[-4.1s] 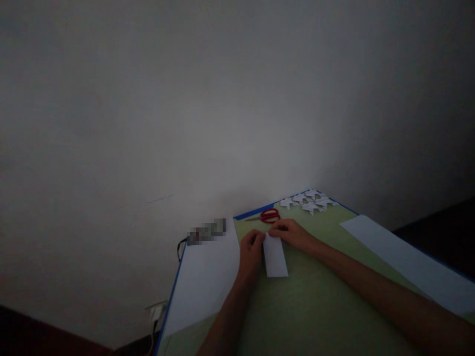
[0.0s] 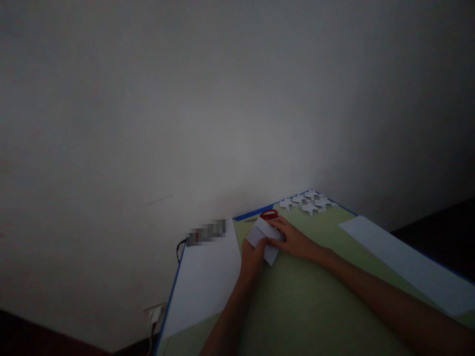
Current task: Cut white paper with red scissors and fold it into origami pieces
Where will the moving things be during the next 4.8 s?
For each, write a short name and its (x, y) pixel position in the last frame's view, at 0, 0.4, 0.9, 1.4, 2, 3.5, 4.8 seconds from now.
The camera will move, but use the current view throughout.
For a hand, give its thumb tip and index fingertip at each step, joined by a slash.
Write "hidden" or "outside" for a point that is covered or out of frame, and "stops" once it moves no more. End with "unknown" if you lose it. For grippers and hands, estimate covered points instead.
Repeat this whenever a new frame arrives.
creased white paper: (265, 238) (265, 239) (267, 234) (266, 233) (266, 232) (284, 240) (283, 260)
left hand: (265, 238)/(264, 233) (266, 234)/(265, 231) (261, 234)/(256, 229) (255, 234)/(242, 224) (255, 235)/(243, 229) (273, 240)/(274, 235) (257, 227)/(262, 228)
right hand: (266, 240)/(261, 223) (267, 236)/(262, 222) (279, 219)/(271, 216) (280, 218)/(272, 215) (278, 218)/(272, 219) (279, 216)/(276, 215) (269, 242)/(256, 228)

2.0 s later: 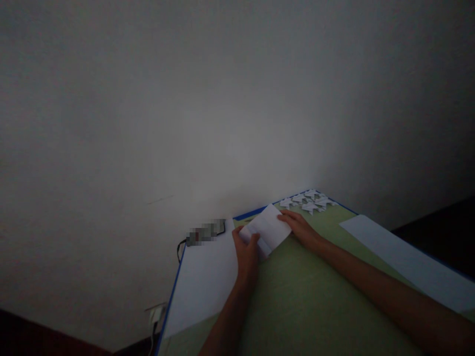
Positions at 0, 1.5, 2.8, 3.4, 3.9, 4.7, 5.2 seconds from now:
creased white paper: (266, 230) (284, 239) (284, 258) (283, 258) (282, 259) (242, 161) (241, 161)
left hand: (255, 234)/(244, 228) (273, 238)/(275, 233) (257, 226)/(262, 227) (261, 225)/(262, 226) (253, 222)/(254, 227) (193, 139)/(189, 139) (204, 150)/(192, 141)
right hand: (278, 217)/(273, 217) (279, 215)/(276, 214) (270, 240)/(256, 226) (267, 244)/(256, 227) (266, 252)/(257, 222) (243, 150)/(220, 137) (246, 154)/(236, 145)

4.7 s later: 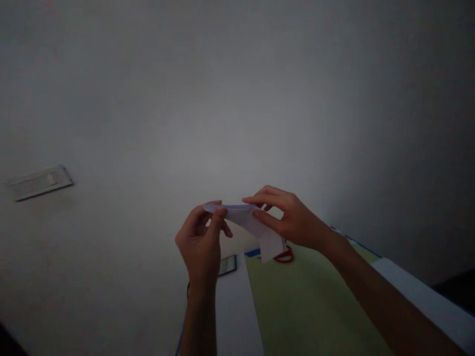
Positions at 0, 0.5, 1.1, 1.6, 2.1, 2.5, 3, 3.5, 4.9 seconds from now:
creased white paper: (254, 222) (253, 222) (252, 225) (251, 226) (250, 225) (257, 236) (259, 247) (270, 242) (276, 245)
left hand: (224, 208)/(221, 206) (231, 216)/(224, 211) (241, 223)/(237, 219) (240, 222)/(237, 217) (239, 225)/(235, 222) (231, 221)/(226, 217) (221, 219)/(222, 215) (234, 236)/(227, 230) (242, 239)/(236, 225)
right hand: (255, 213)/(240, 205) (257, 215)/(250, 210) (257, 221)/(252, 214) (255, 220)/(249, 216) (256, 225)/(249, 224) (258, 225)/(254, 228) (257, 232)/(257, 236) (267, 232)/(266, 235) (271, 232)/(270, 234)

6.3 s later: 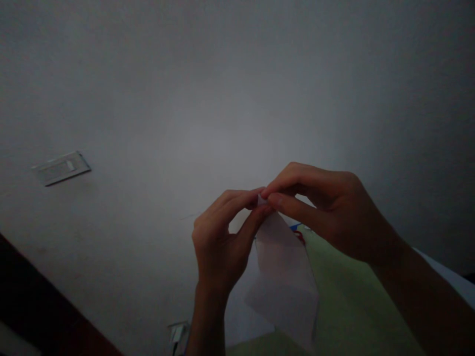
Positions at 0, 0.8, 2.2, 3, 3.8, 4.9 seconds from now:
creased white paper: (282, 267) (282, 253) (270, 211) (271, 208) (277, 192) (285, 203)
left hand: (270, 210)/(273, 198) (251, 203)/(253, 192) (235, 196)/(239, 200) (247, 193)/(257, 193) (269, 208)/(264, 197) (272, 211)/(271, 197)
right hand: (271, 200)/(265, 202) (272, 207)/(264, 192) (283, 202)/(277, 174) (274, 213)/(258, 188) (274, 207)/(271, 156) (274, 193)/(279, 190)

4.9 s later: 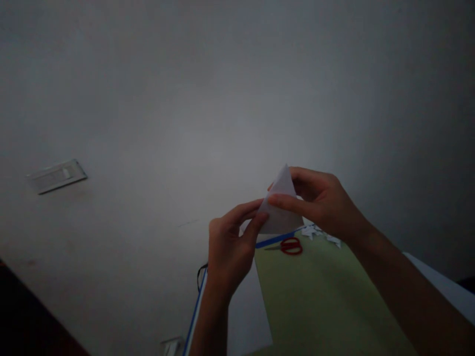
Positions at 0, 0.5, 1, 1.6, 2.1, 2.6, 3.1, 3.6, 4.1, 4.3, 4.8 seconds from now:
creased white paper: (279, 208) (280, 206) (281, 207) (271, 199) (271, 200) (289, 213) (283, 216) (275, 219) (252, 216) (249, 218) (260, 215)
left hand: (269, 215)/(267, 203) (268, 214)/(265, 206) (265, 211)/(265, 207) (259, 204)/(252, 199) (260, 204)/(256, 202) (275, 211)/(271, 210) (270, 213)/(266, 214) (261, 216)/(261, 217) (240, 218)/(242, 217) (236, 218)/(239, 219) (246, 215)/(246, 215)
right hand: (269, 200)/(274, 197) (279, 188)/(285, 189) (281, 182)/(287, 181) (278, 200)/(273, 179) (278, 202)/(274, 181) (278, 183)/(286, 189) (282, 172)/(281, 177) (283, 178)/(281, 166) (281, 194)/(280, 193) (280, 193)/(277, 191) (297, 170)/(291, 148)

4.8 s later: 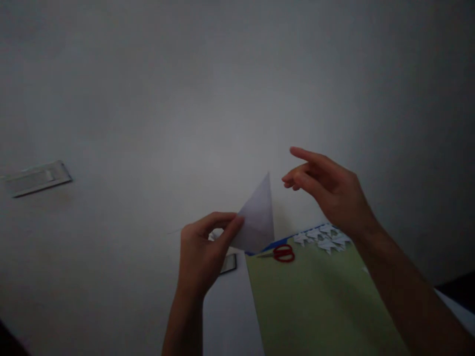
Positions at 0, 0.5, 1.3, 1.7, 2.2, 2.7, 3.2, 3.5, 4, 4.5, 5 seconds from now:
creased white paper: (256, 221) (270, 209) (279, 211) (278, 209) (280, 214) (291, 221) (298, 223) (301, 226) (281, 211) (272, 207) (276, 210)
left hand: (243, 221)/(243, 220) (257, 209)/(254, 209) (270, 212)/(266, 215) (270, 213)/(266, 216) (271, 213)/(267, 217) (277, 218)/(273, 221) (288, 220)/(285, 227) (288, 222)/(285, 227) (273, 212)/(270, 215) (268, 214)/(262, 211) (258, 220)/(253, 215)
right hand: (293, 177)/(287, 155) (270, 195)/(275, 205) (276, 178)/(286, 197) (278, 178)/(287, 197) (278, 177)/(294, 198) (280, 175)/(286, 191) (288, 167)/(292, 184) (295, 160)/(309, 192) (282, 177)/(296, 201) (265, 218)/(270, 166) (282, 201)/(281, 194)

